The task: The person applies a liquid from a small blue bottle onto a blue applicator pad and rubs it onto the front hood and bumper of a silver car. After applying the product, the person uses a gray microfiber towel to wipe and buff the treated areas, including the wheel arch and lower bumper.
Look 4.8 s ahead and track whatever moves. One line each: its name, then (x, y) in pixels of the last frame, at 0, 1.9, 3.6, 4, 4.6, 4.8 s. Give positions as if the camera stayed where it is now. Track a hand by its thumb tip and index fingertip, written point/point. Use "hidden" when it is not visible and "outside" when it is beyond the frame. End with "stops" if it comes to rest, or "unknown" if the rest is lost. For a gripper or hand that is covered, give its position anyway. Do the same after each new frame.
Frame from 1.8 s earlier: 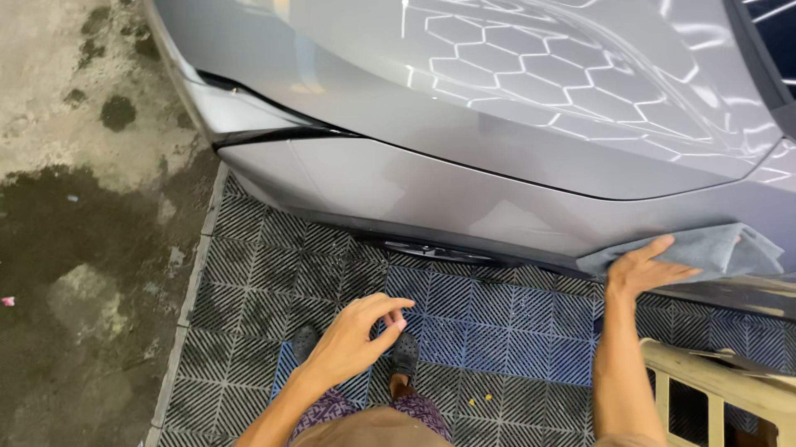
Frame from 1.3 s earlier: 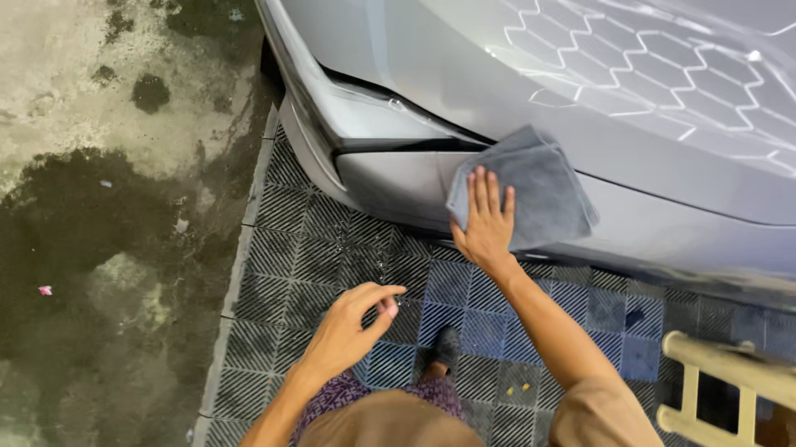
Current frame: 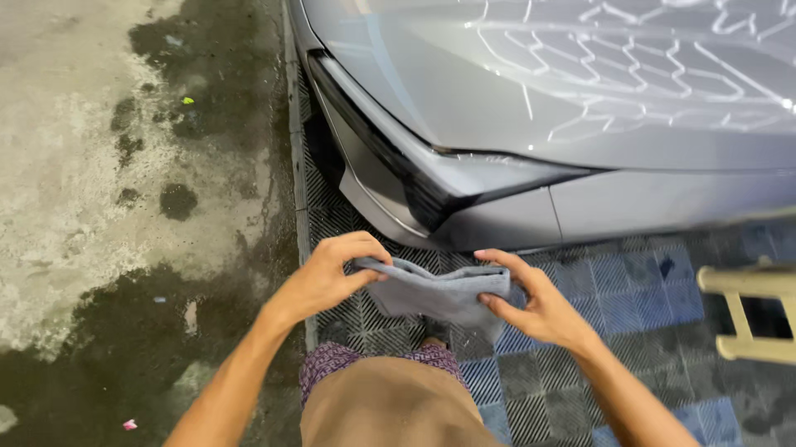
gray microfiber towel: (438, 293) hidden hidden (542, 258) (524, 253) (531, 262)
left hand: (381, 279)/(387, 264) (431, 330)/(445, 317) (422, 322)/(431, 309) (419, 321)/(427, 309) (409, 320)/(416, 308) (411, 320)/(417, 308)

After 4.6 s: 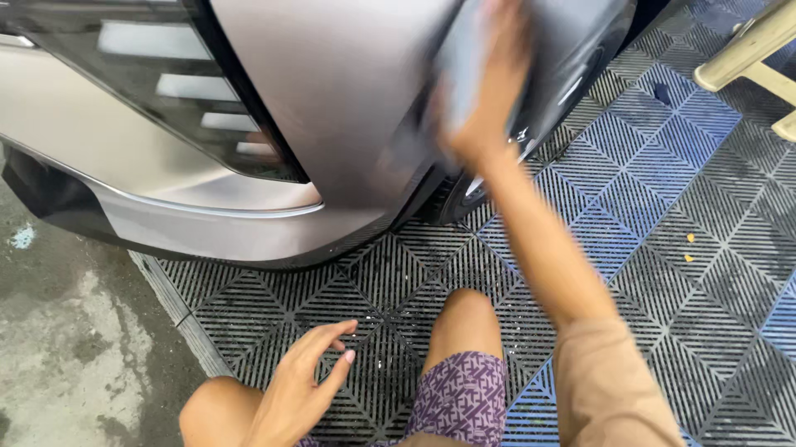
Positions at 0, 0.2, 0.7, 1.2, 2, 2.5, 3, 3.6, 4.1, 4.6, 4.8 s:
gray microfiber towel: (479, 68) (505, 66) (495, 88) (490, 91) (339, 223) (114, 185) (350, 208) (255, 284) (297, 258) (136, 388) (191, 381)
left hand: (354, 356)/(354, 322) (358, 353)/(358, 320) (366, 357)/(368, 323) (360, 359)/(360, 326) (298, 381)/(299, 349) (225, 399)/(220, 372) (253, 398)/(250, 370) (259, 403)/(254, 376) (255, 403)/(247, 376) (97, 410)/(157, 358) (163, 367)/(200, 343)
right hand: (470, 52)/(504, 6) (442, 66)/(501, 24) (443, 89)/(510, 52) (506, 47)/(548, 33) (307, 263)/(287, 216) (105, 254)/(50, 202) (296, 277)/(263, 241) (252, 291)/(204, 259) (272, 306)/(232, 272) (175, 406)/(118, 382) (233, 432)/(145, 429)

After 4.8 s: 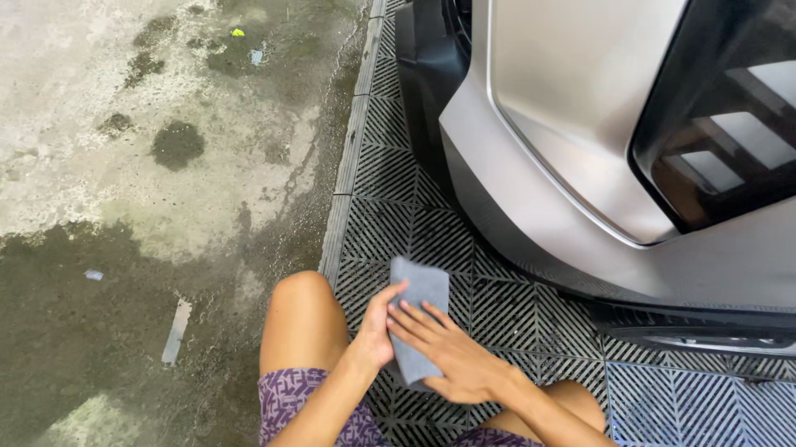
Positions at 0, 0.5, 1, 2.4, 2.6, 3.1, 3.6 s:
gray microfiber towel: (418, 313) (425, 229) (446, 183) (495, 228) (450, 166) (505, 194) (600, 350)
left hand: (402, 283)/(423, 290) (446, 243)/(458, 235) (476, 223)/(485, 219) (532, 299)/(517, 254) (472, 207)/(443, 173) (537, 287)/(557, 250) (626, 373)/(671, 347)
right hand: (424, 380)/(392, 317) (471, 390)/(470, 342) (519, 440)/(520, 414) outside/(520, 429) (523, 446)/(521, 430) outside/(516, 435) outside

